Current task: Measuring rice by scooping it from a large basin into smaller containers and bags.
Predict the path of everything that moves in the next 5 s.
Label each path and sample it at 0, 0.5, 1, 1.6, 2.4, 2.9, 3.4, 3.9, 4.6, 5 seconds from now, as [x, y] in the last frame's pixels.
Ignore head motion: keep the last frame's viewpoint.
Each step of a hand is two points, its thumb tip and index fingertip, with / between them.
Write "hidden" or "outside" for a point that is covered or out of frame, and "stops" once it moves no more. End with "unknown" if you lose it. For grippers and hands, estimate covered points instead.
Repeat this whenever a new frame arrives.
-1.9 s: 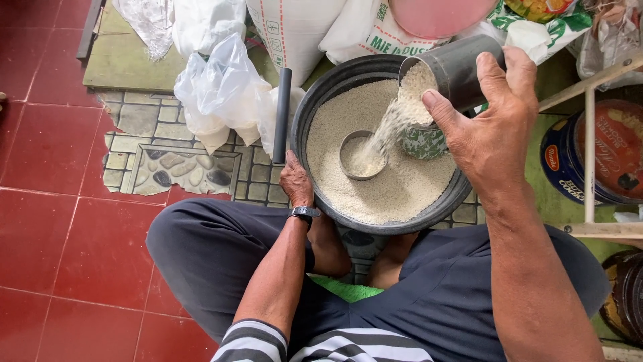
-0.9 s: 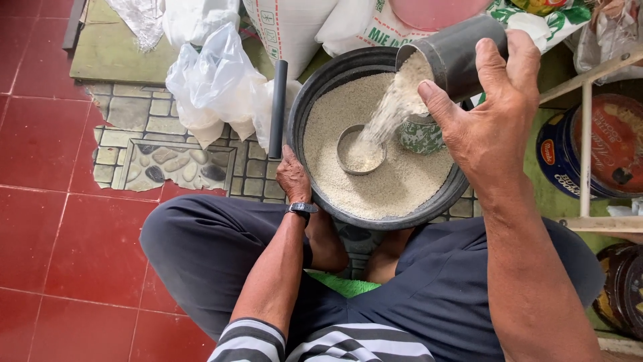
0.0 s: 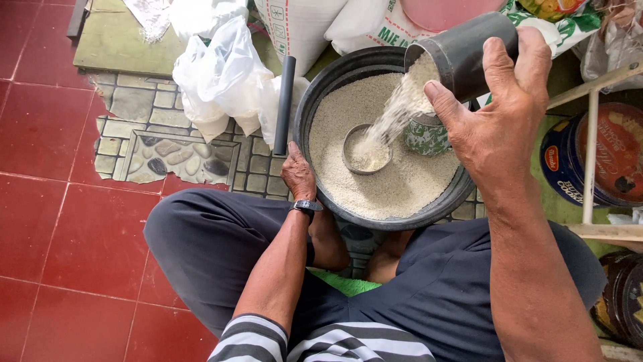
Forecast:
right hand: [432, 84]/[480, 39] [430, 85]/[480, 39] [432, 84]/[484, 36] [428, 83]/[477, 35] [430, 85]/[480, 35] [425, 85]/[471, 32] [417, 84]/[463, 34] [420, 86]/[464, 35] [418, 81]/[466, 32] [422, 87]/[466, 40]

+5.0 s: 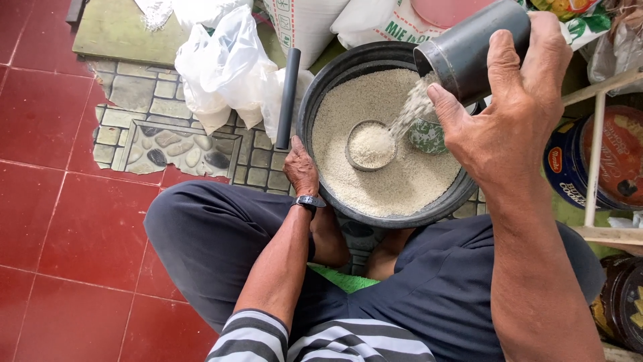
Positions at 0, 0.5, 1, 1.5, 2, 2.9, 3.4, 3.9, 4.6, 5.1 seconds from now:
dark grey cylindrical scoop cup: [472, 47] [470, 46] [465, 47] [455, 47] [458, 45] [471, 62] [419, 165] [408, 178] [417, 171] hidden
empty translucent plastic bag: [362, 15] [362, 15] [362, 15] [362, 15] [362, 15] [362, 15] [362, 15] [362, 15] outside outside
left hand: [295, 140]/[306, 161] [294, 140]/[306, 161] [294, 140]/[304, 160] [294, 140]/[304, 159] [293, 140]/[305, 162] [294, 140]/[304, 157] [294, 138]/[305, 147] [305, 115]/[303, 108] [369, 28]/[367, 12] [348, 29]/[350, 25]
right hand: [434, 83]/[485, 34] [430, 82]/[480, 31] [423, 83]/[475, 30] [414, 84]/[461, 29] [416, 81]/[462, 29] [441, 95]/[487, 50] [411, 173]/[429, 149] [424, 173]/[425, 163] [432, 163]/[423, 141] [417, 166]/[413, 144]

